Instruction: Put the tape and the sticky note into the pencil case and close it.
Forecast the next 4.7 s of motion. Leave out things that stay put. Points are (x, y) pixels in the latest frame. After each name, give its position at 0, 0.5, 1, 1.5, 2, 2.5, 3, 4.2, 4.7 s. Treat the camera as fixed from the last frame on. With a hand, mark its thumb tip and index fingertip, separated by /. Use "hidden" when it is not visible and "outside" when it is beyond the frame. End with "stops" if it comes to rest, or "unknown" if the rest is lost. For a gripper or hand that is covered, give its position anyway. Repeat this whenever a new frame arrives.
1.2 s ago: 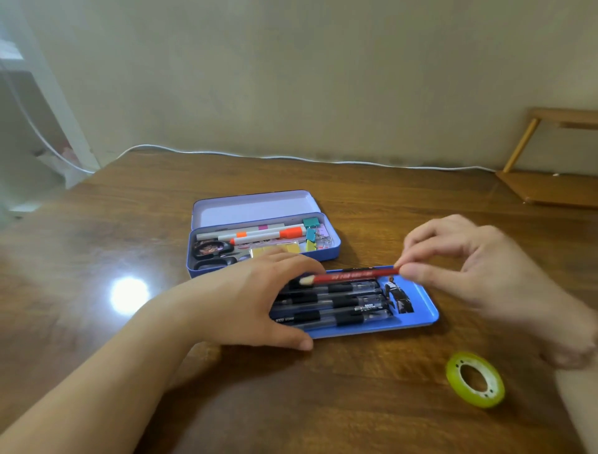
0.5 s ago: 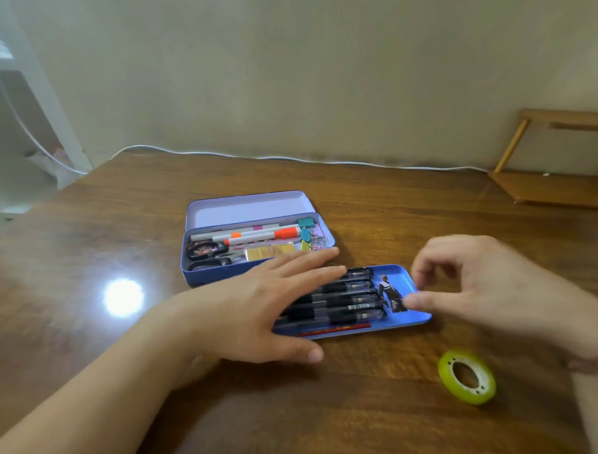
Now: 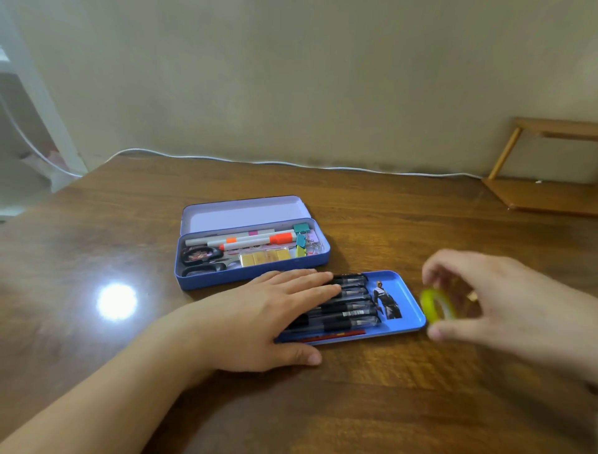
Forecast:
yellow-green tape roll: (436, 307) (385, 287) stops
small yellow eraser: hidden hidden (468, 290) (393, 308) stops
small yellow eraser: hidden hidden hidden hidden (490, 309) (460, 308) (430, 307) (413, 316) (317, 240)
small pink block: hidden hidden (482, 284) (482, 284) (482, 284) (482, 284) hidden hidden (415, 284)
left hand: (326, 358)/(346, 279) (321, 358)/(340, 277) (320, 358)/(341, 278) (319, 357)/(340, 278) (326, 361)/(347, 281) (394, 385)/(393, 315) (395, 384)/(393, 313) (395, 384)/(392, 314) (340, 347)/(337, 265)
right hand: (421, 346)/(420, 291) (388, 300)/(380, 266) (455, 303)/(444, 278) (400, 303)/(381, 306) (474, 305)/(491, 290) (487, 296)/(483, 299) (433, 320)/(413, 295) (415, 307)/(417, 285) (415, 287)/(407, 287)

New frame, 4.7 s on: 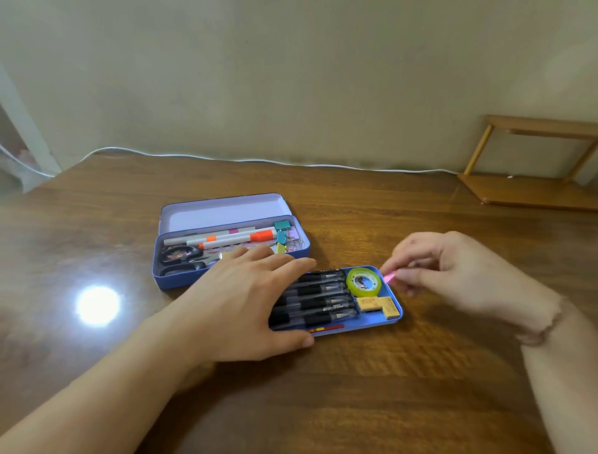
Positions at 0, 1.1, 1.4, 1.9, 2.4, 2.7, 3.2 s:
small pink block: (390, 277) (284, 244) (284, 244) (284, 244) (284, 244) (284, 244) hidden
blue inner tray with black pens: (316, 302) (312, 310) (282, 265) (234, 239) (237, 243) (237, 243) hidden
left hand: (317, 339)/(315, 260) (294, 351)/(299, 276) (256, 307)/(257, 237) (207, 270)/(204, 222) (172, 201)/(169, 182) (142, 184)/(161, 192) (193, 240)/(187, 237)
right hand: (390, 280)/(382, 280) (356, 350)/(330, 253) (324, 294)/(300, 203) (265, 258)/(248, 197) (277, 188)/(280, 165) (286, 169)/(290, 176) (287, 215)/(286, 222)

